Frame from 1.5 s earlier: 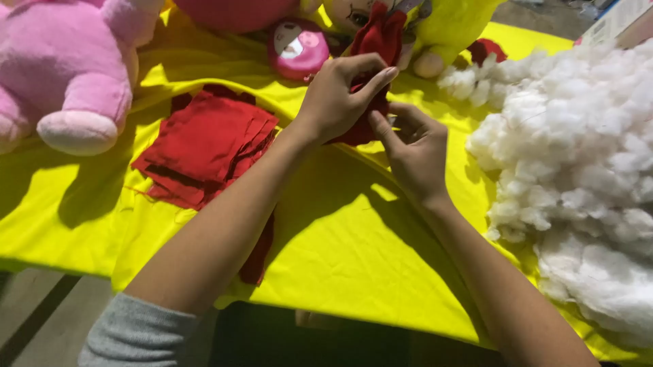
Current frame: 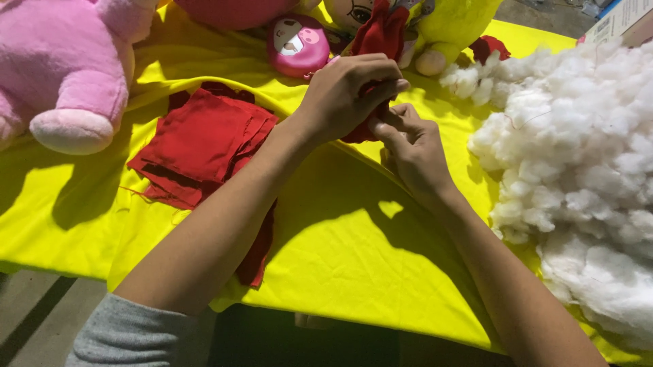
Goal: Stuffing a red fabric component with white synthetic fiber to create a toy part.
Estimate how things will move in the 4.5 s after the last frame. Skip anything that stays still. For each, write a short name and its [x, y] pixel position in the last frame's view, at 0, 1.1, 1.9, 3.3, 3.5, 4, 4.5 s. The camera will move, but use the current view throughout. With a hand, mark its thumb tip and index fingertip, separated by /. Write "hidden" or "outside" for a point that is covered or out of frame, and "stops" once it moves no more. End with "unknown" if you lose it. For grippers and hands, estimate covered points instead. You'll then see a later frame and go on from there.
red fabric pouch: [365, 118] [358, 128] [360, 121] [368, 115] [369, 115] [368, 115] [370, 91]
left hand: [408, 83]/[389, 91] [387, 94]/[380, 105] [388, 77]/[367, 99] [394, 67]/[378, 88] [397, 68]/[381, 89] [399, 68]/[386, 85] [399, 95]/[397, 62]
right hand: [376, 122]/[373, 134] [399, 116]/[396, 86] [380, 122]/[372, 112] [388, 102]/[391, 97] [388, 105]/[389, 104] [388, 109]/[383, 110] [389, 106]/[393, 85]

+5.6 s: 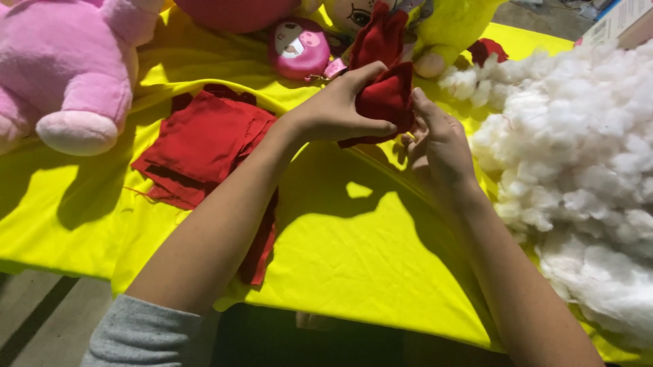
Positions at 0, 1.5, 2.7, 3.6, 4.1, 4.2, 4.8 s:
red fabric pouch: [383, 102] [376, 89] [379, 61] [389, 54] stops
left hand: [395, 130]/[390, 94] [395, 101]/[390, 70] [372, 88]/[356, 65] [366, 82]/[364, 41] [373, 74]/[365, 67] [374, 73]/[366, 66] outside/[321, 23]
right hand: [415, 91]/[404, 101] [404, 101]/[406, 96] [383, 86]/[394, 74] [392, 74]/[411, 55] [393, 78]/[412, 56] [395, 78]/[412, 57] [309, 136]/[291, 118]

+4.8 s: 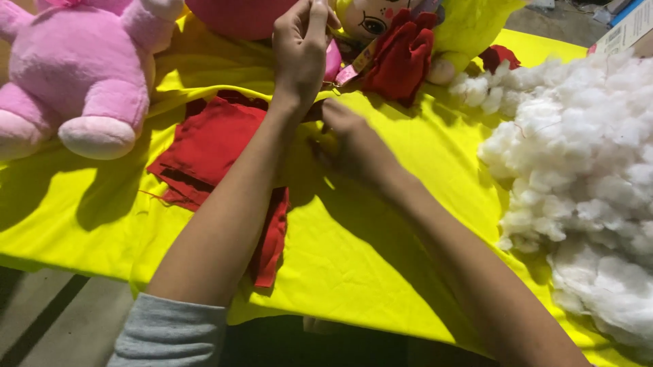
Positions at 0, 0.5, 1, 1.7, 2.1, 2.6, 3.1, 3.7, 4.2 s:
bunch of red fabric pieces: [219, 141] [220, 141] [347, 146] [352, 149] [361, 151] [358, 151] [365, 147] [368, 147] [385, 130]
left hand: outside/[334, 30] outside/[339, 39] [383, 87]/[364, 110] [367, 121]/[365, 107] [381, 103]/[371, 113] [380, 101]/[373, 113] [382, 100]/[382, 101] [373, 101]/[369, 113] [372, 87]/[364, 101]
right hand: [319, 141]/[302, 122] [294, 138]/[295, 145] [388, 142]/[380, 126] [382, 126]/[388, 106] [375, 127]/[401, 105] [379, 125]/[385, 123] [384, 118]/[388, 112] [396, 122]/[400, 119] [424, 96]/[421, 92]

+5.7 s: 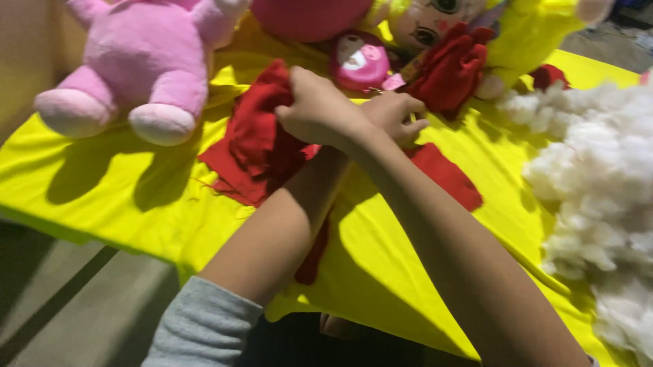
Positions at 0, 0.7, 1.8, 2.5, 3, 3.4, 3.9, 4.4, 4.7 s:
bunch of red fabric pieces: [260, 120] [282, 127] stops
red fabric pouch: [447, 175] [447, 175] [493, 148] [471, 164] [459, 155] [471, 135] [475, 133] [494, 120] [497, 124]
left hand: [427, 124]/[421, 124] [430, 135]/[418, 134] [451, 141]/[459, 141] [464, 145]/[485, 127] [449, 133]/[480, 120] [458, 133]/[463, 126] [467, 137]/[463, 122] [467, 107]/[470, 84] [461, 110]/[449, 99]
right hand: [284, 108]/[287, 100] [338, 92]/[362, 80] [463, 133]/[475, 131] [459, 141]/[458, 136] [456, 142]/[467, 138] [458, 140]/[471, 128] [466, 136]/[472, 130] [487, 135]/[486, 128] [477, 136]/[483, 131]

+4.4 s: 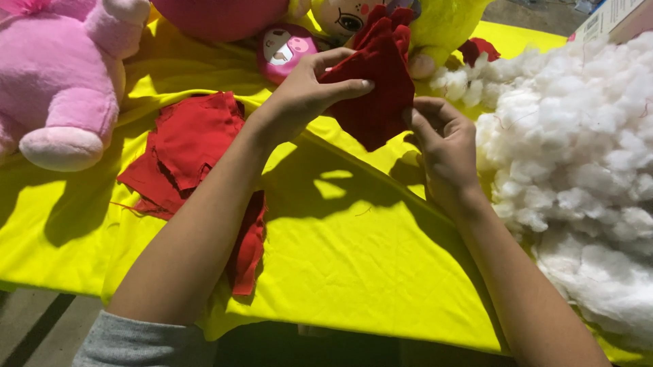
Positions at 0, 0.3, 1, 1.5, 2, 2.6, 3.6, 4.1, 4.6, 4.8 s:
red fabric pouch: [373, 98] [375, 101] [358, 150] [360, 158] [357, 154] [357, 152] [371, 134] [374, 117] [363, 139] [368, 151]
left hand: [371, 87]/[377, 63] [370, 91]/[358, 81] [376, 112]/[381, 113] [381, 119]/[382, 115] [378, 114]/[385, 116] [380, 129]/[393, 119] [339, 122]/[370, 128] [364, 63]/[385, 86] [381, 104]/[375, 112] [359, 50]/[386, 105]
right hand: [408, 112]/[407, 105] [397, 115]/[403, 109] [389, 117]/[391, 117] [385, 122]/[386, 122] [388, 123]/[384, 124] [385, 120]/[392, 123] [425, 102]/[405, 113] [391, 124]/[413, 80] [389, 119]/[394, 118] [386, 121]/[393, 120]

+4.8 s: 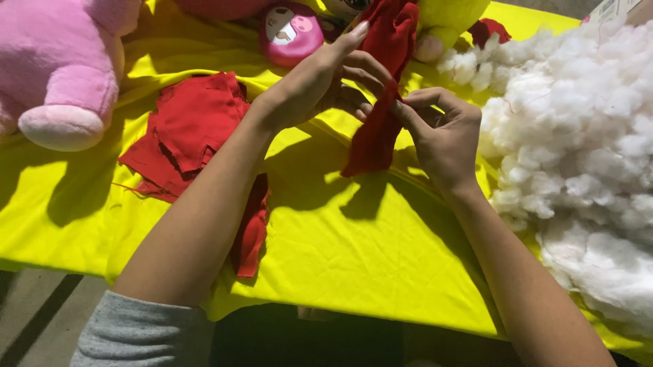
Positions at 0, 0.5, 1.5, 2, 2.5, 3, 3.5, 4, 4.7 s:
red fabric pouch: [373, 135] [372, 130] [379, 141] [375, 136] [352, 125] [352, 128] [355, 139] [363, 137] [368, 139]
white fiber tuft: hidden hidden hidden hidden [408, 97] [401, 101] [393, 103] [385, 92] [394, 93]
left hand: [367, 26]/[393, 87] [383, 98]/[392, 89] [399, 120]/[398, 127] [368, 123]/[398, 114] [362, 112]/[356, 112] [381, 115]/[394, 98] [378, 122]/[397, 110] [377, 112]/[390, 99] [378, 110]/[396, 103]
right hand: [392, 104]/[400, 102] [394, 99]/[389, 101] [408, 100]/[403, 117] [472, 148]/[478, 112] [406, 98]/[399, 95] [399, 102]/[398, 107] [390, 105]/[394, 116] [416, 101]/[405, 93] [398, 103]/[402, 88]

